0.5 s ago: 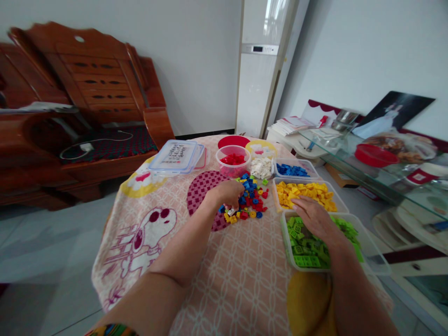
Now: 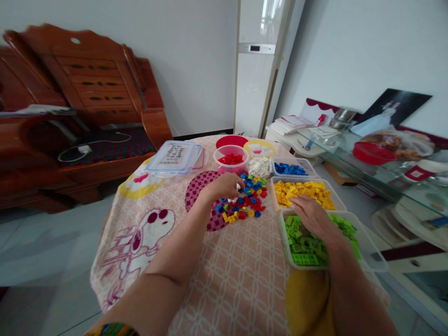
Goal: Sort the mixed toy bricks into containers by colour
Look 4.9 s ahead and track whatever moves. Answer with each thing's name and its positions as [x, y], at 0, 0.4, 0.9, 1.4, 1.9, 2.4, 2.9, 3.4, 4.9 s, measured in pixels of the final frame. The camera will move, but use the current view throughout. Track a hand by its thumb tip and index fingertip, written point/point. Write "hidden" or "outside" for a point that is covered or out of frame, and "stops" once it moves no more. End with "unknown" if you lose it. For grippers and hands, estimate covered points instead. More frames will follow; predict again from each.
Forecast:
small white toy brick: [238, 187] [250, 168] hidden hidden hidden hidden hidden hidden hidden
green toy brick: hidden hidden hidden hidden hidden hidden [251, 211] [285, 221] hidden
left hand: [237, 195]/[244, 193] [253, 170]/[251, 165] [245, 175]/[248, 170] [220, 176]/[221, 179] stops
right hand: [292, 204]/[286, 201] [292, 204]/[286, 200] [292, 204]/[286, 201] [296, 202]/[289, 199] [264, 208]/[257, 209] [251, 214]/[249, 211] [257, 216]/[255, 214] [288, 228]/[290, 229] [227, 208]/[229, 209]

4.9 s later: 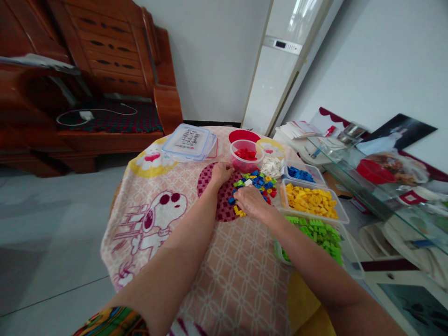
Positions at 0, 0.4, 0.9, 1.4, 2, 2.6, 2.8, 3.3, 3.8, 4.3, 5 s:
green toy brick: hidden [256, 202] [248, 216] hidden hidden hidden hidden hidden hidden hidden hidden
green toy brick: hidden hidden hidden hidden hidden hidden [249, 191] [263, 192] hidden hidden hidden
right hand: [238, 201]/[239, 202] [259, 201]/[257, 206] [249, 219]/[250, 219] [294, 218]/[292, 220] [267, 201]/[262, 201] [244, 193]/[237, 192] [252, 193]/[242, 190] [264, 194]/[262, 194] [286, 208]/[282, 210] [278, 209]/[273, 213] [249, 189]/[241, 187]

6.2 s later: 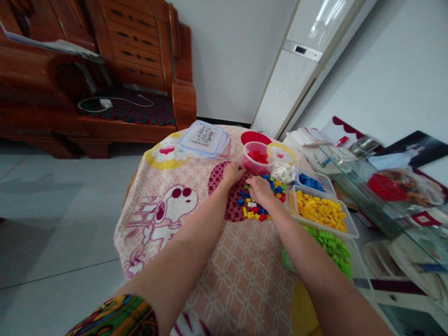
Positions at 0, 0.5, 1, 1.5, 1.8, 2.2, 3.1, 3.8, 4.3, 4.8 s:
green toy brick: hidden [272, 191] [306, 234] hidden hidden hidden hidden hidden hidden hidden
right hand: [251, 188]/[247, 188] [272, 200]/[266, 192] [306, 231]/[300, 223] [291, 216]/[285, 213] [269, 199]/[266, 201] [260, 195]/[261, 201] [308, 226]/[303, 233] [277, 196]/[272, 200] [270, 193]/[266, 192] [263, 195]/[263, 195]

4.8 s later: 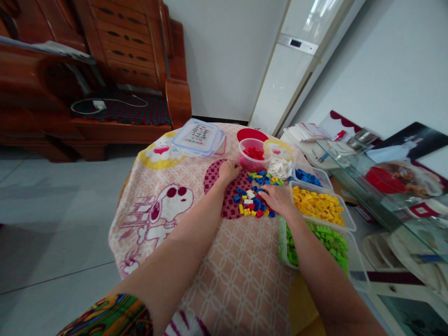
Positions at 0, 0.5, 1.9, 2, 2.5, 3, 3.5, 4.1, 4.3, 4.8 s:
right hand: [259, 192]/[260, 192] [263, 190]/[260, 187] [298, 226]/[296, 230] [299, 224]/[296, 228] [275, 189]/[272, 183] [263, 193]/[259, 190] [281, 186]/[273, 186] [271, 190]/[267, 188] [271, 191]/[267, 192] [276, 190]/[269, 189]

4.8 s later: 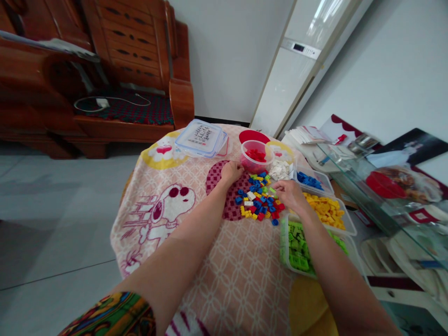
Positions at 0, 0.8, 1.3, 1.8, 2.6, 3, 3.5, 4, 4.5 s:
green toy brick: hidden hidden hidden hidden [276, 196] [291, 207] hidden hidden hidden
right hand: [278, 193]/[271, 191] [303, 227]/[298, 227] [284, 202]/[279, 202] [278, 199]/[269, 196] [281, 192]/[275, 192] [295, 208]/[288, 205] [298, 222]/[290, 222] [272, 187]/[266, 180] [270, 183]/[266, 179]

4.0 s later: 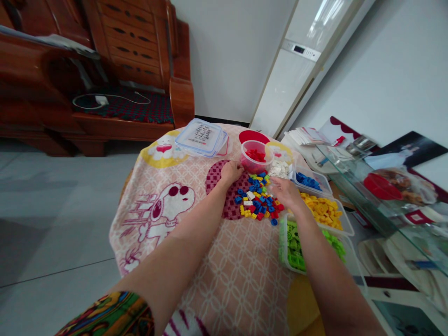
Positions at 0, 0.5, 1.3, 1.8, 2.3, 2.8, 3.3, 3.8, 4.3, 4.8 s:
green toy brick: hidden hidden hidden hidden hidden hidden [264, 188] [265, 190] [288, 198] hidden
left hand: [242, 169]/[243, 171] [241, 169]/[242, 171] [242, 169]/[242, 171] [242, 169]/[242, 171] [242, 169]/[242, 171] [241, 169]/[242, 171] [242, 169]/[242, 171] [241, 169]/[242, 171] [242, 170]/[243, 170] [254, 176]/[255, 174]
right hand: [271, 187]/[266, 180] [269, 183]/[266, 179] [269, 184]/[266, 183] [266, 185]/[264, 187] [283, 187]/[283, 192] [299, 222]/[298, 226] [269, 191]/[266, 189] [265, 192]/[265, 192] [291, 202]/[289, 199] [311, 207]/[306, 210]

